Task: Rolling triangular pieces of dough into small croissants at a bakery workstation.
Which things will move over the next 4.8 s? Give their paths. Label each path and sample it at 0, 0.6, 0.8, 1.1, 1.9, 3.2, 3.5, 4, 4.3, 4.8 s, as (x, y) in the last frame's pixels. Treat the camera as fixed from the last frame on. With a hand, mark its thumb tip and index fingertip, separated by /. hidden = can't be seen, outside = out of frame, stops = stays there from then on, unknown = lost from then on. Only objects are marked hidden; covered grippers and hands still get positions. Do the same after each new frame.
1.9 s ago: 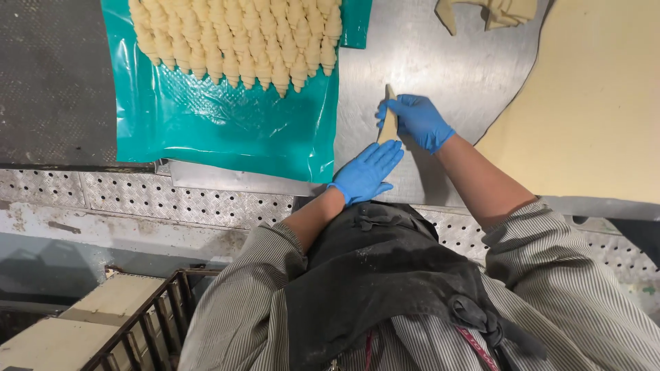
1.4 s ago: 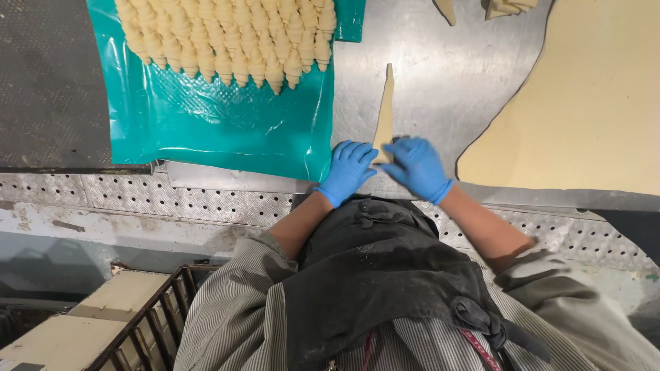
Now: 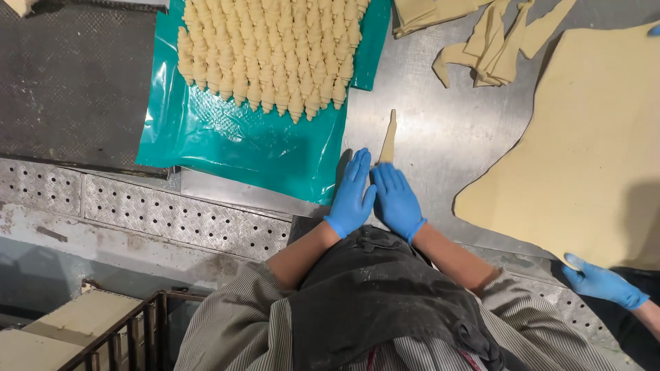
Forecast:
dough triangle: (387, 149) (372, 172) (377, 177) (372, 177) (349, 172) (412, 103) hidden hidden hidden hidden
dough triangle: (448, 59) (448, 59) (448, 59) (448, 59) (448, 59) (448, 59) (517, 47) (481, 138) (464, 192) (442, 196)
left hand: (375, 185)/(367, 154) (363, 182)/(367, 170) (350, 183)/(358, 172) (337, 180)/(343, 169) (333, 176)/(337, 164) (360, 128)/(339, 83) (345, 141)/(327, 107) (414, 164)/(411, 122) (412, 192)/(420, 187) (409, 200)/(408, 198)
right hand: (379, 198)/(374, 173) (384, 164)/(371, 153) (385, 172)/(369, 160) (380, 174)/(363, 157) (351, 177)/(341, 163) (408, 118)/(422, 96) (476, 58)/(492, 62) (466, 142)/(473, 143) (453, 159)/(450, 151) (430, 176)/(417, 171)

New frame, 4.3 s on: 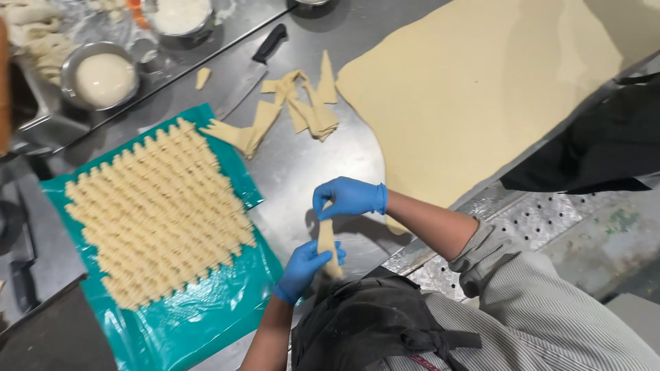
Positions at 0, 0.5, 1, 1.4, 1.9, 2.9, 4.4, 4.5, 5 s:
dough triangle: (327, 243) (345, 241) (330, 228) (328, 225) (331, 234) (317, 234) (306, 285) (303, 285) (268, 307)
left hand: (329, 255)/(336, 244) (349, 253)/(353, 250) (369, 279)/(359, 249) (369, 281)/(364, 250) (344, 264)/(341, 257) (333, 258)/(315, 240) (309, 282)/(311, 271) (309, 283)/(310, 273) (281, 293)/(282, 280)
right hand: (321, 219)/(320, 212) (339, 229)/(333, 231) (330, 228)/(326, 229) (317, 200)/(317, 193) (356, 261)/(350, 252) (352, 273)/(339, 251) (340, 264)/(325, 255) (337, 265)/(323, 254) (308, 281)/(294, 271)

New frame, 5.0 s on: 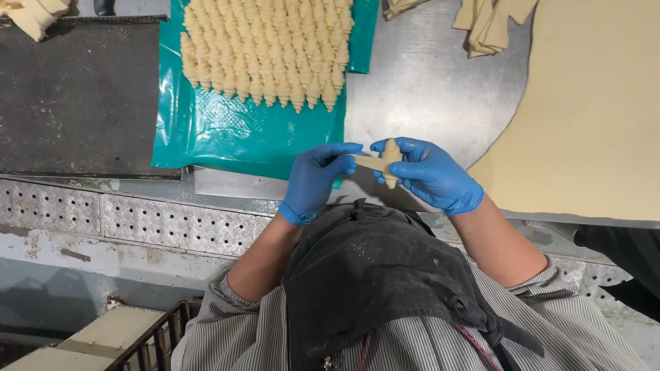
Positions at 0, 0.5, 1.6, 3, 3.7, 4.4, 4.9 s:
dough triangle: (388, 163) (311, 155) (192, 70) (218, 63) stops
dough triangle: hidden hidden hidden hidden hidden (471, 86) (441, 103)
dough triangle: (398, 7) (398, 7) (398, 7) (384, 45) (419, 67) (422, 60) (394, 14)
left hand: (351, 159)/(357, 148) (296, 154)/(305, 144) (221, 102)/(198, 71) (386, 82)/(382, 46) (422, 84)/(417, 60) (403, 48)/(410, 55) (422, 74)/(440, 110)
right hand: (390, 168)/(375, 148) (325, 159)/(317, 141) (348, 151)/(348, 144) (386, 46)/(389, 40) (432, 88)/(432, 70) (488, 98)/(482, 95) (447, 119)/(447, 106)

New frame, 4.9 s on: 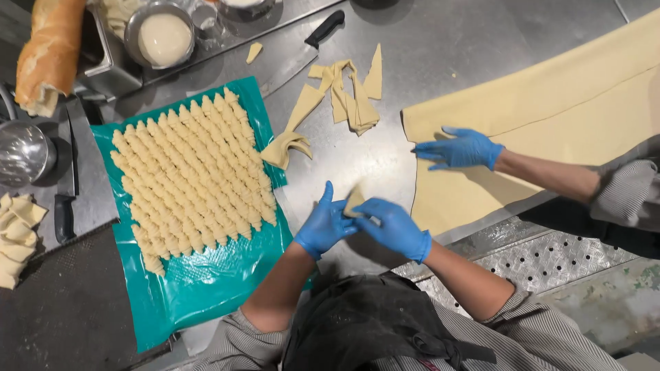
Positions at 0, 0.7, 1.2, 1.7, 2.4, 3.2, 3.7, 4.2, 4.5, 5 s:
dough triangle: (355, 201) (342, 239) (330, 221) (330, 212) (332, 209) (321, 211) (299, 243) (280, 263) (275, 272) (249, 288)
left hand: (331, 186)/(363, 201) (347, 257)/(353, 247) (375, 273)/(366, 239) (364, 261)/(361, 238) (349, 256)/(349, 232) (333, 255)/(321, 234) (328, 247)/(328, 234) (302, 265)/(305, 247) (297, 268)/(300, 254) (282, 275)/(283, 262)
right hand: (361, 215)/(356, 205) (348, 230)/(341, 229) (334, 203)/(332, 190) (345, 193)/(346, 187) (354, 262)/(351, 234) (346, 244)/(333, 224) (331, 225)/(322, 221) (331, 242)/(320, 231) (327, 251)/(315, 239) (303, 263)/(291, 251)

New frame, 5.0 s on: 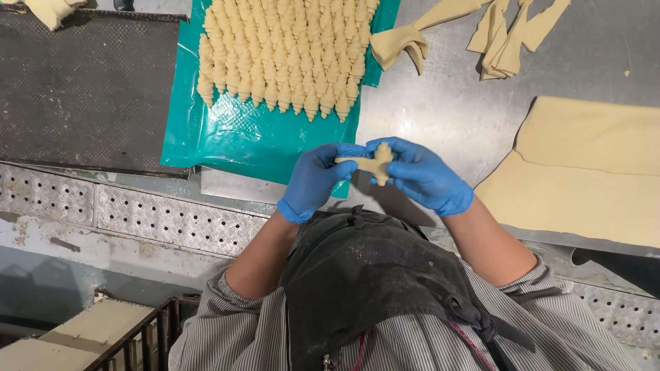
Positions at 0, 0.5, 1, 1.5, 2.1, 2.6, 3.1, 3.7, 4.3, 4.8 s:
dough triangle: (377, 164) (323, 155) (226, 122) (212, 86) (205, 90) stops
dough triangle: (393, 44) (393, 44) (393, 44) (393, 44) (393, 44) (405, 45) (401, 89) (402, 121) (369, 136) (349, 154)
dough triangle: hidden hidden hidden hidden hidden hidden hidden hidden (416, 121) (489, 55)
left hand: (352, 165)/(357, 153) (311, 155)/(317, 144) (226, 118)/(221, 111) (223, 105)/(206, 78) (322, 109)/(316, 74) (385, 55)/(396, 25) (396, 95)/(389, 90) (401, 131)/(394, 105) (357, 135)/(360, 121) (348, 171)/(336, 156)
right hand: (385, 167)/(371, 146) (333, 158)/(325, 140) (242, 130)/(241, 117) (228, 109)/(229, 104) (383, 158)/(379, 153) (440, 172)/(435, 164) (431, 134)/(432, 117) (414, 126)/(409, 120) (441, 112)/(437, 106) (391, 109)/(384, 85)

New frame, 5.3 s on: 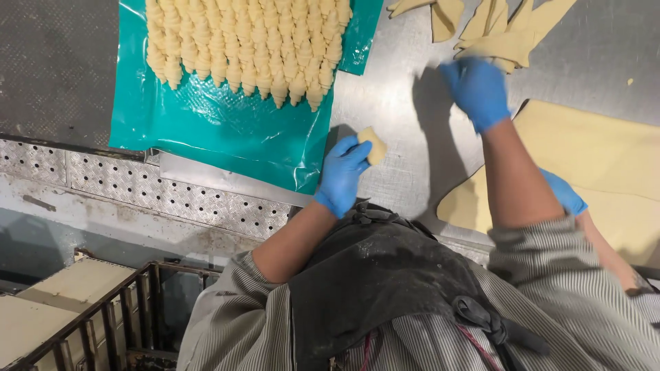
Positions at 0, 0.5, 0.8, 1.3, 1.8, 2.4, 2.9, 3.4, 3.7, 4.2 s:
dough triangle: (372, 146) (398, 150) (387, 138) (393, 133) (394, 141) (403, 134) (411, 116) (410, 136) (404, 152) (380, 160)
left hand: (366, 145)/(368, 140) (368, 170)/(356, 146) (390, 191)/(398, 163) (385, 189)/(396, 163) (377, 170)/(379, 164) (379, 182)/(386, 158) (380, 167)/(375, 140) (390, 145)/(394, 131) (370, 160)/(378, 138) (335, 160)/(340, 145)
right hand: (444, 68)/(454, 68) (405, 128)/(391, 127) (387, 126)/(380, 125) (405, 130)/(409, 122) (393, 178)/(395, 161) (388, 189)/(394, 161) (396, 152)/(397, 128) (428, 132)/(414, 113) (419, 153)/(401, 129) (386, 164)/(368, 137)

